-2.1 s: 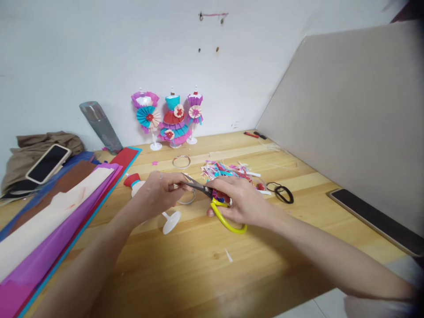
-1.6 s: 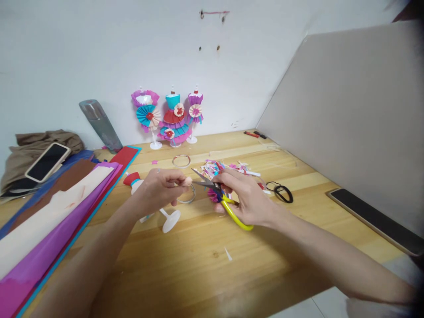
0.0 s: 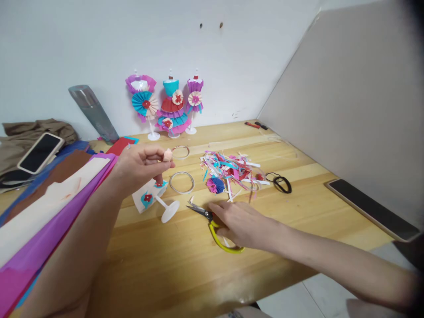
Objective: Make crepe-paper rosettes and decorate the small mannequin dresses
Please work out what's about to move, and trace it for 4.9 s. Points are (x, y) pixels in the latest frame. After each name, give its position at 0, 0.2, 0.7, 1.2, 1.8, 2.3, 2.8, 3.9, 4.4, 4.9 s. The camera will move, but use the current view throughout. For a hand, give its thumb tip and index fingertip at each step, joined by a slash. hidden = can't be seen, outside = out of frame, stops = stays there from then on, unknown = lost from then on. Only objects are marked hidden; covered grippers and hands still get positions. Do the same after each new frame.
small pleated cream crepe paper: (168, 155) (168, 156) (166, 155) (160, 152) (168, 151) (179, 155) (182, 158) (167, 146) (164, 142) (164, 143)
thin white tape roll: (182, 182) (182, 182) (182, 182) (182, 182) (182, 182) (182, 182) (182, 182) (182, 176) (179, 156) (177, 154)
left hand: (175, 165)/(168, 164) (175, 166)/(168, 167) (167, 165)/(164, 167) (168, 162)/(162, 166) (175, 153)/(175, 146) (182, 164)/(175, 131) (179, 158)/(181, 158) (169, 148)/(167, 157) (168, 143)/(166, 153) (168, 145)/(165, 154)
right hand: (222, 227)/(217, 221) (209, 211)/(204, 209) (193, 202)/(195, 208) (215, 161)/(214, 164) (169, 159)/(170, 163) (182, 157)/(183, 161) (181, 159)/(182, 164) (194, 180)/(192, 183) (190, 166)/(191, 162) (193, 159)/(184, 153)

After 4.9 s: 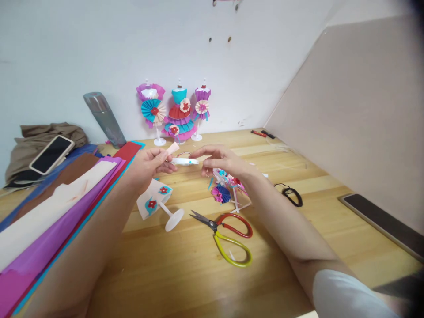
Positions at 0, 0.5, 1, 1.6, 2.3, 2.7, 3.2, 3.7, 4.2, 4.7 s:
small pleated cream crepe paper: (172, 149) (176, 154) (176, 155) (175, 156) (172, 152) (172, 153) (177, 159) (182, 163) (179, 164) (177, 156)
thin white tape roll: (185, 162) (186, 166) (185, 169) (182, 170) (180, 168) (179, 162) (182, 167) stops
left hand: (176, 151)/(172, 160) (176, 156)/(175, 164) (173, 158)/(175, 165) (173, 159)/(174, 167) (174, 156)/(171, 164) (174, 156)/(171, 166) (173, 162)/(173, 170) (174, 167)/(177, 173) (175, 167)/(169, 177) (174, 158)/(176, 167)
right hand: (200, 166)/(191, 159) (195, 165)/(188, 169) (196, 165)/(196, 172) (194, 167)/(193, 172) (198, 173)/(191, 173) (205, 170)/(187, 161) (200, 174)/(192, 178) (183, 190)/(190, 195) (199, 170)/(185, 172) (194, 171)/(190, 174)

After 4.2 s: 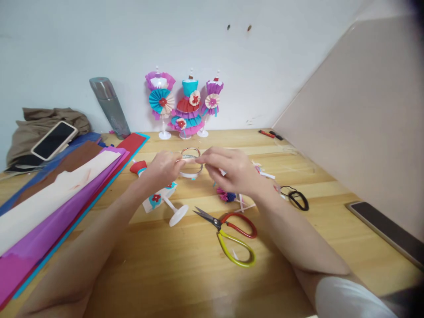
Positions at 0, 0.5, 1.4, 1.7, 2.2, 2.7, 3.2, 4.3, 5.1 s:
small pleated cream crepe paper: (187, 159) (185, 150) (188, 143) (197, 162) (192, 156) (189, 153) (189, 150) (185, 158) (182, 152)
thin white tape roll: (191, 167) (192, 164) (194, 158) (196, 160) (195, 168) (206, 165) (210, 160) (202, 168) hidden
left hand: (182, 162)/(176, 171) (182, 151)/(183, 161) (184, 145)/(186, 154) (192, 159)/(192, 168) (190, 158)/(185, 171) (187, 154)/(184, 165) (188, 152)/(187, 160) (172, 162)/(178, 167) (178, 154)/(178, 164)
right hand: (210, 166)/(195, 167) (203, 167)/(198, 170) (197, 162)/(203, 171) (200, 164)/(205, 172) (198, 164)/(202, 171) (199, 162)/(198, 162) (203, 159)/(198, 162) (197, 168)/(196, 170) (194, 173)/(195, 178)

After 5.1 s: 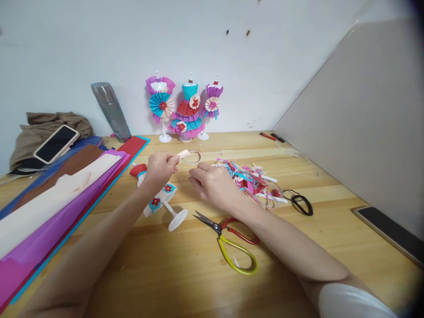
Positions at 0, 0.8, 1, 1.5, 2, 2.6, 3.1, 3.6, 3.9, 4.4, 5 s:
small pleated cream crepe paper: (182, 155) (192, 179) (196, 187) (212, 187) (193, 158) (185, 154) (192, 159) (196, 161) (194, 160) (195, 160) (216, 193)
thin white tape roll: hidden (207, 182) (210, 183) (226, 185) (213, 180) (199, 176) (199, 181) (199, 187) (199, 190) (197, 189) (187, 163)
left hand: (178, 157)/(178, 167) (179, 177)/(180, 184) (186, 184)/(187, 191) (210, 184)/(209, 193) (197, 161)/(191, 171) (193, 158)/(184, 172) (196, 161)/(191, 174) (197, 162)/(193, 175) (198, 158)/(193, 175) (198, 162)/(194, 173) (211, 187)/(208, 196)
right hand: (194, 177)/(194, 182) (201, 177)/(202, 183) (207, 178)/(204, 184) (213, 175)/(210, 177) (203, 164)/(206, 170) (200, 163)/(199, 158) (204, 166)/(198, 171) (206, 172)/(205, 177) (213, 165)/(213, 174) (203, 169)/(207, 177) (212, 183)/(218, 192)

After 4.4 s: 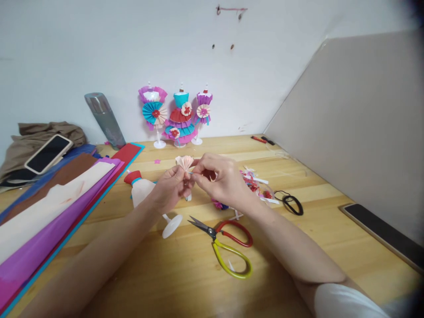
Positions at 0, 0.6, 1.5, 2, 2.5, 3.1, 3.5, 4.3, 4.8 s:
small pleated cream crepe paper: (185, 166) (207, 197) (191, 180) (195, 178) (190, 177) (187, 181) (182, 184) (183, 174) (187, 167)
thin white tape roll: (188, 194) (179, 169) (169, 165) (164, 163) (165, 164) (174, 183) (170, 192) (166, 198) (175, 197)
left hand: (188, 168)/(186, 179) (203, 192)/(200, 200) unknown
right hand: (194, 174)/(197, 183) (203, 188)/(209, 196) (198, 186)/(198, 196) (192, 183)/(190, 177) (192, 176)/(184, 165) (188, 179)/(186, 179) (187, 186)/(185, 186) (185, 174)/(184, 174) (188, 167)/(188, 167)

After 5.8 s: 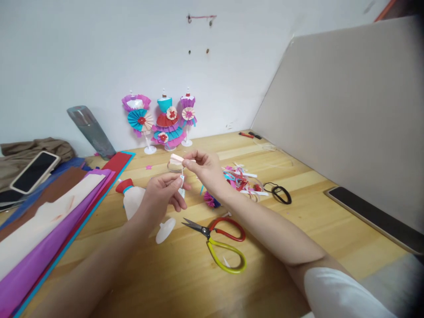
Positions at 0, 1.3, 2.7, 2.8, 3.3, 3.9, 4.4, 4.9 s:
small pleated cream crepe paper: (179, 161) (182, 191) (169, 193) (168, 193) (170, 181) (174, 167) (170, 171) (168, 169)
thin white tape roll: (180, 189) (176, 169) (168, 152) (168, 151) (175, 166) (180, 160) (185, 156) (166, 153)
left hand: (190, 179)/(188, 185) (181, 188)/(178, 184) (172, 179)/(170, 181) (171, 179)/(168, 181) (179, 181)/(169, 178) (179, 173)/(177, 174) (171, 178)/(171, 169) (175, 176)/(179, 161)
right hand: (182, 161)/(183, 162) (184, 193)/(184, 188) (173, 194)/(180, 193) (171, 196)/(179, 195) (170, 186)/(173, 181) (175, 171)/(174, 167) (174, 176)/(175, 174) (174, 176)/(174, 179)

